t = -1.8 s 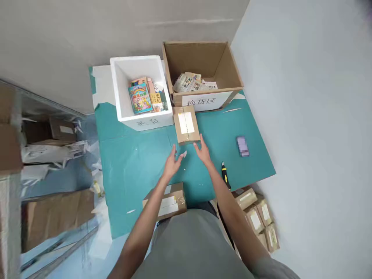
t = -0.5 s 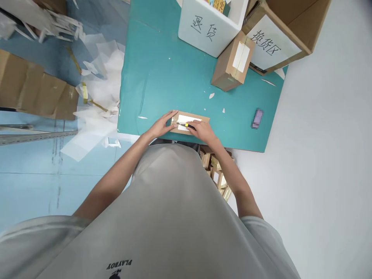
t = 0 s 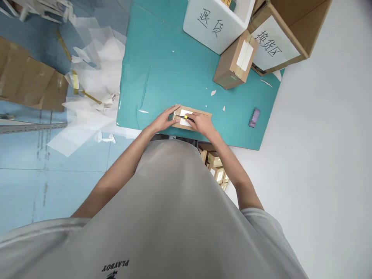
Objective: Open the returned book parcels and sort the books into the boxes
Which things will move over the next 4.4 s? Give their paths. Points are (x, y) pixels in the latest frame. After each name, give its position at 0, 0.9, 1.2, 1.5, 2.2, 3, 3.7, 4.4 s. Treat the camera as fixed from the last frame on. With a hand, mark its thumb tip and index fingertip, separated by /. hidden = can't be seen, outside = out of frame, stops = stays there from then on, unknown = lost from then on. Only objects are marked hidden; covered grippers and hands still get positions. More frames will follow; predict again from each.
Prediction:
small taped cardboard parcel: (191, 119) (191, 119) (191, 118) (191, 119) (180, 117) (202, 122) stops
black and yellow utility knife: (189, 119) (189, 118) (193, 119) (220, 126) (212, 135) (209, 132) (205, 128) (201, 129)
left hand: (180, 122)/(180, 105) (180, 121)/(181, 105) (181, 121)/(181, 106) (181, 121)/(180, 106) (168, 113)/(165, 101) (198, 113)/(197, 111) stops
right hand: (186, 120)/(185, 116) (187, 120)/(186, 116) (191, 118)/(188, 117) (212, 124)/(210, 125) (206, 130)/(205, 130) unknown

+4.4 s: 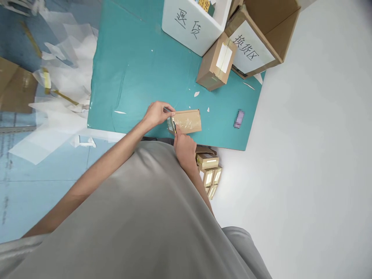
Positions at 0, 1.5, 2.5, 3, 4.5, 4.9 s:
small taped cardboard parcel: (185, 122) (186, 122) (187, 126) (177, 124) stops
black and yellow utility knife: (175, 129) (175, 127) (208, 133) (193, 134) (192, 134) (195, 135)
left hand: (177, 115)/(175, 113) (178, 114)/(175, 113) (175, 115)/(175, 116) (186, 124)/(190, 122) (184, 125)/(192, 117) (185, 125)/(192, 118)
right hand: (178, 136)/(178, 125) (178, 131)/(177, 121) (209, 132)/(213, 125) (192, 133)/(194, 125) (194, 136)/(195, 126) (193, 133)/(191, 132)

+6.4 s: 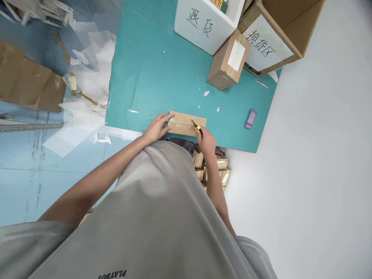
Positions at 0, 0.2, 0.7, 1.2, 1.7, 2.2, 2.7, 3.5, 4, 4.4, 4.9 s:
small taped cardboard parcel: (186, 125) (186, 124) (186, 124) (185, 124) (185, 125) (175, 123) (171, 122) (175, 123) (188, 124) stops
black and yellow utility knife: (199, 131) (185, 128) (185, 125) (192, 126) (232, 137) (202, 137) (188, 143) (197, 140) (212, 135) (190, 137) (181, 135)
left hand: (172, 128)/(173, 114) (171, 128)/(174, 116) (171, 127)/(174, 116) (171, 127)/(174, 115) (168, 126)/(171, 115) (157, 123)/(155, 111) (150, 121)/(150, 110) (154, 123)/(153, 111) (176, 113)/(177, 109) (181, 119)/(178, 117) (179, 120)/(177, 118)
right hand: (198, 131)/(198, 128) (183, 128)/(183, 125) (181, 126)/(182, 122) (190, 127)/(187, 124) (223, 136)/(221, 135) (205, 131)/(200, 135) (187, 139)/(186, 144) (203, 135)/(197, 134) (209, 130)/(210, 129) (185, 136)/(189, 131) (178, 134)/(181, 123)

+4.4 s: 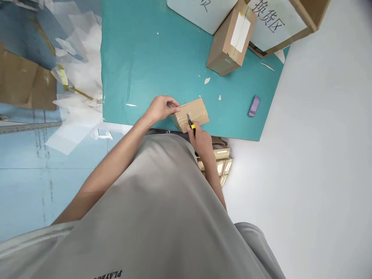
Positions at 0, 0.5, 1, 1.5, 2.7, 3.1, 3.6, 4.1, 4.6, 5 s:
black and yellow utility knife: (193, 129) (184, 127) (186, 134) (182, 127) (203, 136) (203, 134) (199, 140) (210, 123) (211, 119) (211, 119)
left hand: (183, 111)/(179, 109) (181, 112)/(179, 109) (181, 112)/(179, 110) (182, 112)/(179, 110) (191, 111)/(188, 100) (193, 112)/(189, 103) (192, 112)/(189, 104) (185, 104)/(183, 97) (170, 123)/(172, 105) (170, 128)/(167, 116)
right hand: (188, 129)/(192, 123) (181, 127)/(183, 115) (186, 137)/(187, 127) (182, 130)/(183, 121) (201, 129)/(204, 124) (203, 127)/(206, 120) (199, 137)/(202, 131) (210, 120)/(217, 117) (191, 134)/(199, 120) (191, 133)/(196, 122)

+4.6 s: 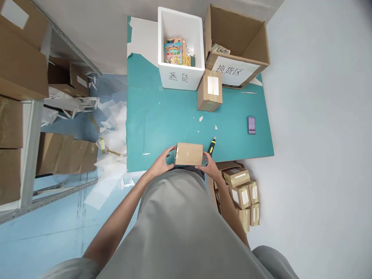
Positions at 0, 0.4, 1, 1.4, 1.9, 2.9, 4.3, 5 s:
small taped cardboard parcel: (189, 154) (188, 154) (182, 151) (178, 150) (182, 149) (179, 153) (183, 142) (189, 141)
left hand: (175, 162)/(175, 147) (177, 166)/(173, 157) (174, 160)/(167, 151) (174, 155)/(165, 153) (171, 163)/(167, 157) (171, 155)/(170, 157) (167, 153)/(172, 147) (178, 143)/(182, 142)
right hand: (196, 166)/(200, 152) (195, 165)/(198, 154) (188, 164)/(194, 149) (184, 163)/(191, 156) (194, 160)/(195, 161) unknown

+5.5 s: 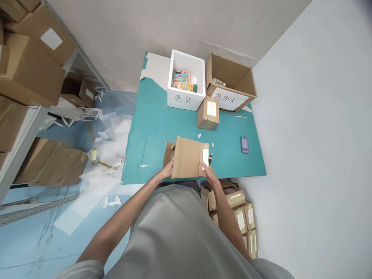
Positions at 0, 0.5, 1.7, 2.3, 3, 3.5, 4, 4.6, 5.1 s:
small taped cardboard parcel: (189, 158) (185, 159) (163, 152) (149, 154) (140, 157) (173, 167) (174, 168) (179, 153) (226, 222)
translucent white wrapping sheet: hidden hidden (195, 152) (183, 154) (190, 134) stops
right hand: (202, 162)/(198, 162) (205, 159)/(204, 160) (189, 155)/(183, 154) (193, 157)/(189, 151) (177, 146)/(180, 133) (195, 149)/(191, 148) (202, 146)/(193, 146) (200, 168)/(197, 164) (231, 250)/(229, 240)

